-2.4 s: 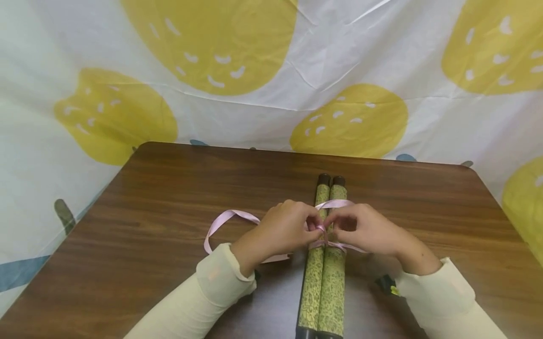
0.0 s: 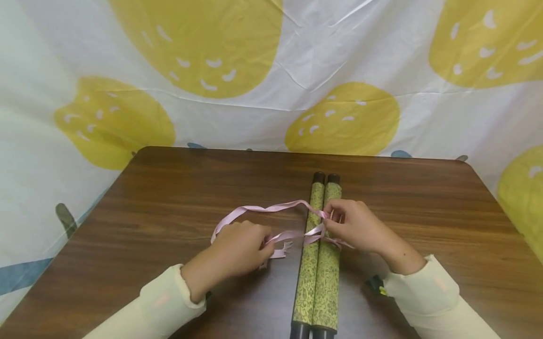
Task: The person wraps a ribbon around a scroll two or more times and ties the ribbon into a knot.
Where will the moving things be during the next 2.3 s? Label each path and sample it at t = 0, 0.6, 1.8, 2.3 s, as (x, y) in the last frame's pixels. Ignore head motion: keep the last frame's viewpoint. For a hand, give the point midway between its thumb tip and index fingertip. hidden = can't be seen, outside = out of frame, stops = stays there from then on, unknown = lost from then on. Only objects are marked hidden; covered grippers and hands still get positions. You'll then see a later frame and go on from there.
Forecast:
left hand: (265, 242) (291, 285) (329, 277) unknown

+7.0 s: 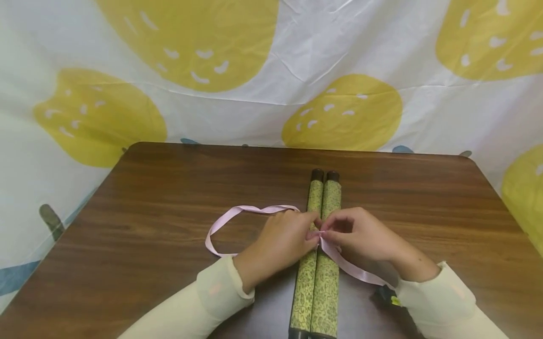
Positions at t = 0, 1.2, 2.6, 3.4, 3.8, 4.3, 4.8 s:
left hand: (311, 227) (309, 227) (279, 234) (244, 222) (234, 222) (234, 221) unknown
right hand: (314, 230) (315, 231) (354, 238) (370, 222) (398, 238) (399, 229) unknown

